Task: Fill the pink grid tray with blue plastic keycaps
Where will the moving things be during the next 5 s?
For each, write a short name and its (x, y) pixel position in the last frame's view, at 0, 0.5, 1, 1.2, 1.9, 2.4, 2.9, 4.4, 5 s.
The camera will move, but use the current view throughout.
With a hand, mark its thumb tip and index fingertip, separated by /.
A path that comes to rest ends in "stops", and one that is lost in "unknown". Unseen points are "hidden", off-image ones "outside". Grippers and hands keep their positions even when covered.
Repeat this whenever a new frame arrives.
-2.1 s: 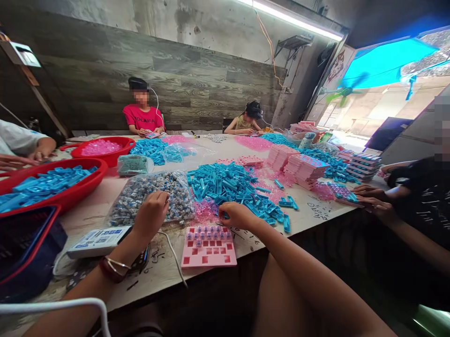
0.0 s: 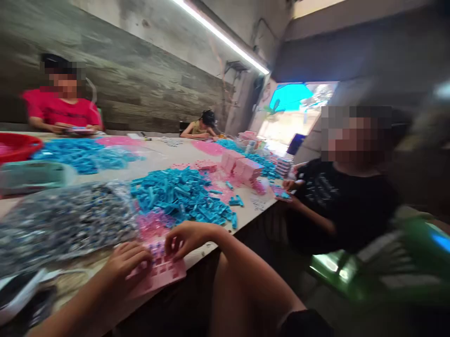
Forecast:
left hand: (148, 263)/(154, 264) (142, 257)/(160, 258) (142, 258)/(157, 261) (141, 256)/(157, 261) (140, 254)/(157, 257) (139, 257)/(155, 260) (146, 263)/(154, 264) (151, 261)/(151, 270) (148, 263)/(152, 264)

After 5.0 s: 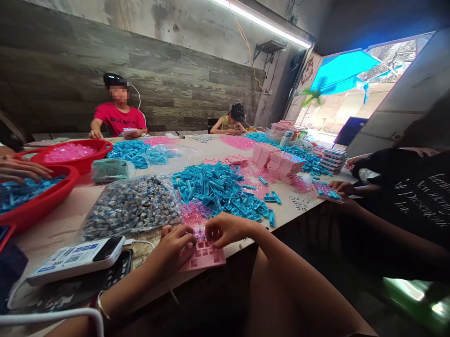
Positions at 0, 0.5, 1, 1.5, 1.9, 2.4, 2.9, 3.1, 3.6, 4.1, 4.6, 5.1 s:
pink grid tray: (201, 248) (202, 249) (194, 252) (193, 253) (192, 255) (189, 256) (191, 256) (190, 256) (194, 254) stops
left hand: (192, 244)/(195, 246) (193, 250)/(195, 233) (189, 253)/(195, 238) (191, 253)/(195, 243) (194, 248)/(193, 247) (194, 252)/(190, 249) (195, 248)/(189, 245) (196, 248)/(190, 245) (193, 248)/(191, 244) (196, 248)/(193, 244) (190, 247)/(189, 247) (191, 248)/(191, 247)
right hand: (217, 246)/(210, 244) (202, 245)/(199, 241) (196, 249)/(193, 248) (195, 250)/(195, 252) (194, 251)/(196, 251) (193, 251)/(195, 253) (197, 249)/(192, 253) (196, 250)/(193, 253) (195, 252)/(199, 254) (198, 251)/(197, 254) (194, 252)/(193, 253) (195, 252)/(197, 254)

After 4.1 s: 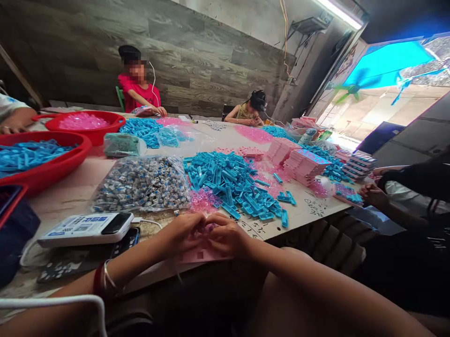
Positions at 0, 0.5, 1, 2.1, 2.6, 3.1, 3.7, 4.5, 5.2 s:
pink grid tray: (203, 242) (201, 244) (204, 242) (204, 236) (203, 239) (203, 241) (206, 244) (206, 251) (206, 254)
right hand: (206, 240)/(205, 243) (202, 241)/(200, 242) (203, 242)/(205, 244) (198, 236)/(203, 231) (197, 237)/(201, 230) (198, 237)/(203, 228) (202, 244)/(201, 232) (198, 248)/(198, 235) (199, 258)/(200, 233)

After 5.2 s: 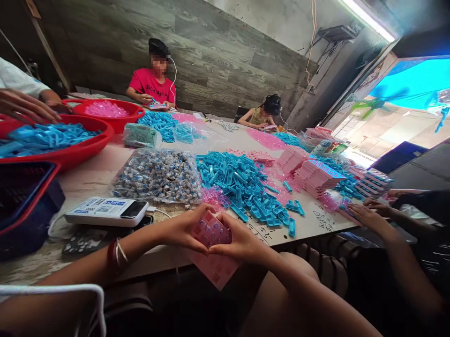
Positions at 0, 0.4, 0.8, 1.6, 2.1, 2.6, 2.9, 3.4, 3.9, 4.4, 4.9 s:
pink grid tray: (214, 250) (213, 251) (213, 251) (210, 244) (210, 244) (211, 246) (207, 235) (205, 231) stops
left hand: (208, 256)/(216, 214) (212, 258)/(216, 221) (211, 259)/(216, 222) (185, 208)/(192, 211) (206, 212)/(206, 210) (211, 223)/(212, 222) (209, 216)/(208, 211) (209, 226)/(211, 226) stops
right hand: (209, 253)/(211, 228) (207, 253)/(213, 234) (207, 251)/(211, 231) (219, 213)/(206, 208) (214, 217)/(206, 212) (236, 246)/(228, 244) (225, 234)/(219, 231) (224, 225)/(221, 221) (224, 226)/(219, 223) stops

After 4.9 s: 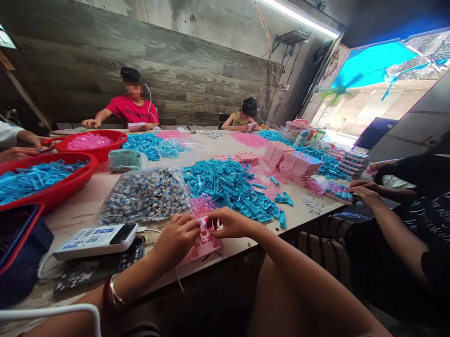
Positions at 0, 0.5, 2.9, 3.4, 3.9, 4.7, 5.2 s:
right hand: (214, 233)/(209, 232) (214, 234)/(209, 232) (211, 234)/(208, 232) (213, 235)/(207, 232) (212, 239)/(205, 239) (203, 235)/(197, 233) (201, 237)/(197, 236)

